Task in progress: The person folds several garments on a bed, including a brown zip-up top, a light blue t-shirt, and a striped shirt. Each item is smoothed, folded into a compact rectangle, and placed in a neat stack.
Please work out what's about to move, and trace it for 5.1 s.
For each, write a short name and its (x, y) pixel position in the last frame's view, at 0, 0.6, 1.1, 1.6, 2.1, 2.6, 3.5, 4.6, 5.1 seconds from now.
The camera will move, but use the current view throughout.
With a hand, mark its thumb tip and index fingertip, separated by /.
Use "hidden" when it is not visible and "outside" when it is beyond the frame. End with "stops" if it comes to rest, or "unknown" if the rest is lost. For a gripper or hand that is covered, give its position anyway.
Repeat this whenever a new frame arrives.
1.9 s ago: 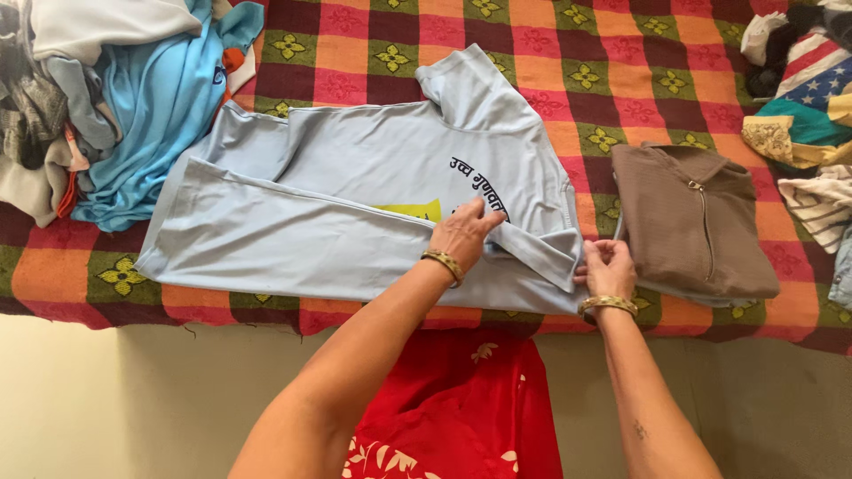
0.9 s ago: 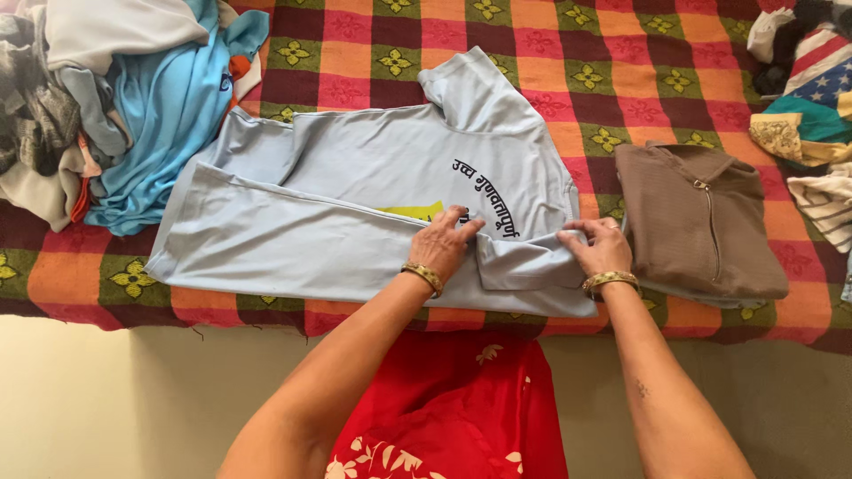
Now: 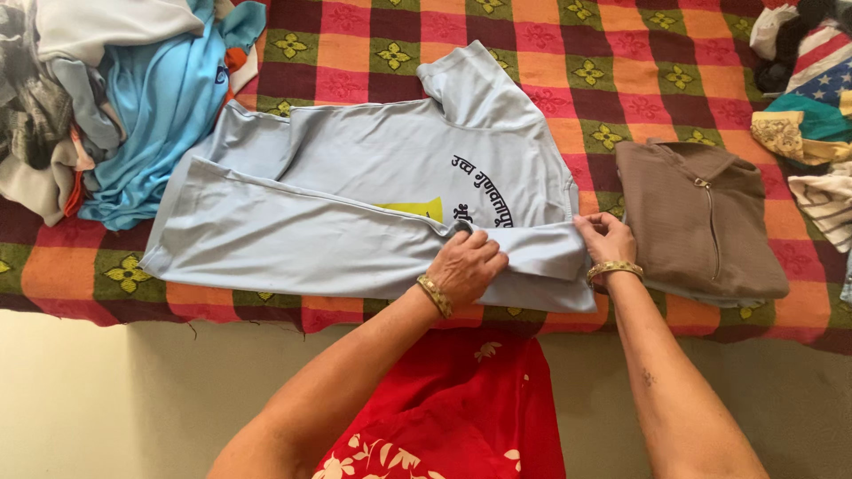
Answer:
light blue printed t-shirt: (389, 193) (394, 202) (424, 193) (394, 186) (399, 189) (376, 193) (422, 203) (380, 220) (404, 215)
left hand: (489, 271)/(494, 266) (383, 241)/(376, 211) (225, 218)/(209, 197) (239, 201)/(207, 181) (238, 200)/(216, 202) (185, 211)/(179, 214) (253, 162)/(230, 140) (215, 146)/(204, 124) (221, 143)/(214, 125)
right hand: (576, 219)/(585, 224) (569, 233)/(589, 244) (550, 219)/(572, 202) (348, 293)/(334, 252) (336, 299)/(320, 260) (315, 285)/(316, 277) (374, 214)/(370, 178) (559, 142)/(572, 137) (541, 116)/(553, 113)

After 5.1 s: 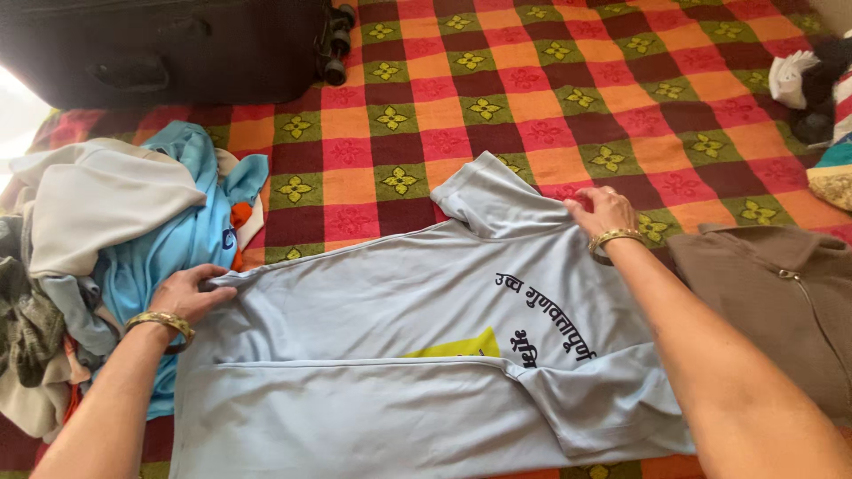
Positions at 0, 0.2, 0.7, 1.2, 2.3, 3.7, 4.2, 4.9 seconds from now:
light blue printed t-shirt: (433, 339) (442, 345) (460, 348) (469, 365) (456, 389) (444, 393) (437, 429) (454, 390)
left hand: (230, 293)/(223, 272) (229, 281)/(230, 269) (192, 298)/(203, 290) (228, 395)/(198, 393) (201, 402)/(207, 408) (210, 369)/(226, 361) (194, 440)/(196, 427) (224, 366)/(211, 348)
right hand: (568, 204)/(581, 197) (551, 198)/(564, 182) (586, 194)/(591, 185) (636, 353)/(644, 338) outside (586, 326)/(599, 307) (625, 446)/(632, 426) (596, 279)/(631, 256)

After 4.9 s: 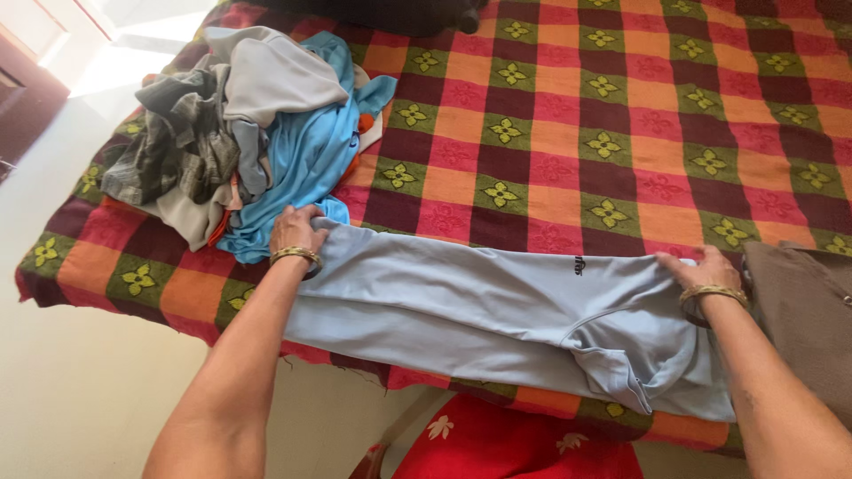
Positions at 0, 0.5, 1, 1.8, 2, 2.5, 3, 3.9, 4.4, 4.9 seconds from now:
light blue printed t-shirt: (506, 313) (512, 309) (528, 301) (477, 281) (486, 279) (484, 281) (485, 274) (491, 283) (511, 289) (528, 286)
left hand: (326, 233)/(320, 216) (317, 217)/(304, 213) (359, 212)/(356, 193) (612, 364)/(637, 362) (597, 370)/(609, 368) (601, 268)/(601, 252) (595, 290)/(575, 286) (571, 313)/(560, 289) (532, 287)/(521, 254) (345, 257)/(350, 247)
right hand: (661, 259)/(700, 250) (700, 269)/(711, 272) (725, 252)/(757, 239) (685, 361)/(670, 360) (722, 360)/(696, 353) (688, 300)/(645, 316) (658, 345)/(673, 338) (686, 354)/(687, 334) (613, 335)/(627, 299) (552, 322)/(557, 290)

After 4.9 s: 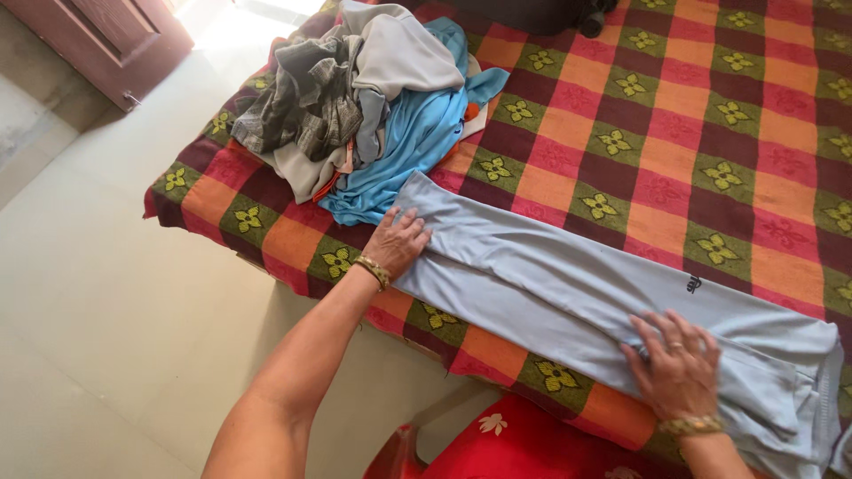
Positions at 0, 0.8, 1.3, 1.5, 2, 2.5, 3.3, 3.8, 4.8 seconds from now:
light blue printed t-shirt: (606, 306) (588, 303) (647, 337) (657, 340) (663, 339) (750, 361) (758, 376) outside outside
left hand: (420, 239)/(427, 231) (415, 235)/(388, 231) (568, 263)/(552, 243) (531, 255)/(526, 254) (512, 271)/(491, 257) (679, 259)/(663, 233) (669, 332)/(647, 320) outside/(839, 219) (671, 368)/(680, 327)
right hand: (624, 348)/(636, 317) (463, 307)/(469, 270) (632, 279)/(590, 271) (641, 285)/(596, 277) (552, 305)/(576, 279) (735, 311)/(706, 288) (789, 415)/(832, 392) (805, 421)/(848, 396) (790, 421)/(810, 410)

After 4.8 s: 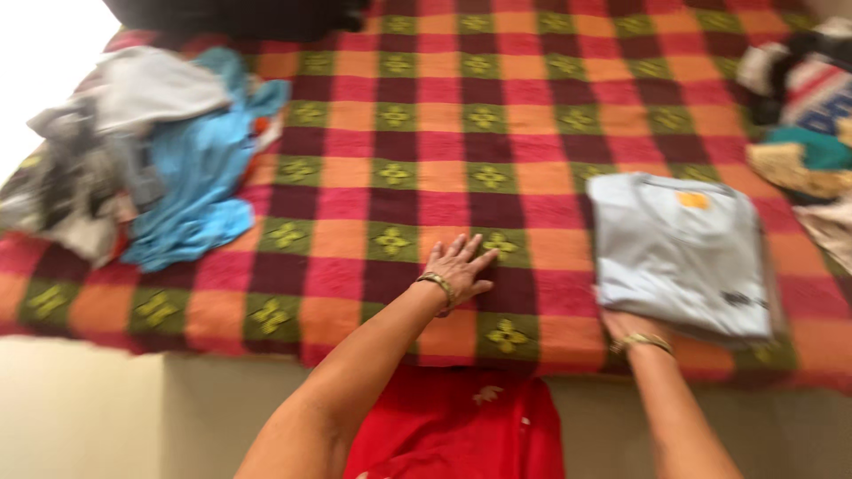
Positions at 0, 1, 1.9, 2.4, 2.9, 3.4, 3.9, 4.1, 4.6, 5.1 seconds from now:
light blue printed t-shirt: (679, 253) hidden hidden hidden hidden (615, 252) stops
dark olive and white striped shirt: (60, 173) (60, 173) (77, 170) (158, 241) (209, 276) (332, 266) (362, 222) (397, 261) (420, 246) (404, 78)
left hand: (492, 286)/(493, 250) (252, 250)/(254, 240) (201, 173)/(204, 175) (325, 296)/(326, 292) (343, 328)/(350, 321) (228, 290)/(230, 302) (382, 286)/(386, 254) (403, 313)/(411, 280) (362, 290)/(343, 263) (243, 115)/(238, 107)
right hand: (595, 290)/(610, 275) (307, 312)/(304, 273) (303, 308)/(302, 271) (347, 242)/(346, 245) (392, 253)/(380, 238) (446, 250)/(456, 232) (400, 260)/(418, 227) (440, 251)/(437, 248) (491, 230)/(458, 230) (597, 89)/(561, 77)

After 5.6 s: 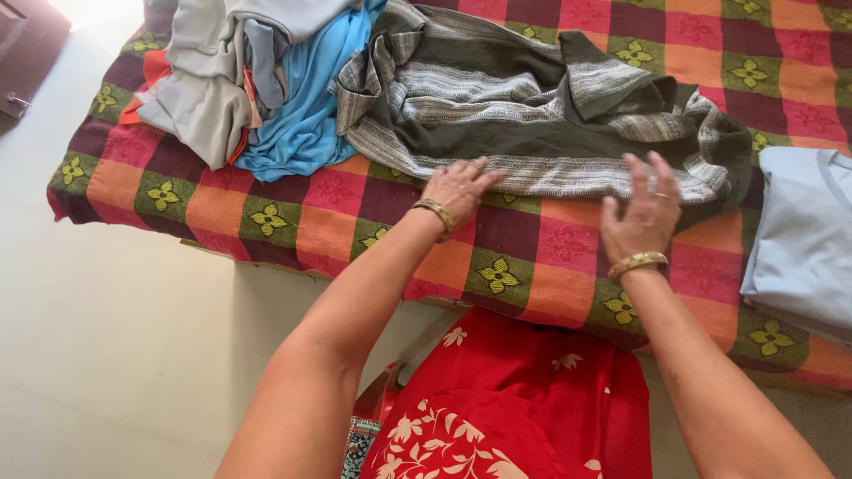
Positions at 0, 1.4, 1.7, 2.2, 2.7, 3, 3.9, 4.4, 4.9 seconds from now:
dark olive and white striped shirt: (532, 117) (523, 155) (524, 166) (518, 181) (547, 127) (558, 119) (551, 139) (563, 143) (559, 146)
left hand: (470, 192)/(495, 174) (441, 232)/(450, 218) (488, 256)/(535, 202) (521, 295)/(533, 274) (589, 313)/(594, 289) (536, 246)/(544, 243) (409, 223)/(416, 220) (369, 214)/(385, 188) (342, 230)/(354, 222)
right hand: (613, 203)/(634, 167) (626, 190)/(661, 164) (575, 303)/(551, 290) (659, 176)/(696, 140) (775, 104)/(795, 92) (679, 208)/(718, 187) (709, 200)/(725, 206) (747, 250)/(755, 255) (736, 251)/(756, 255)

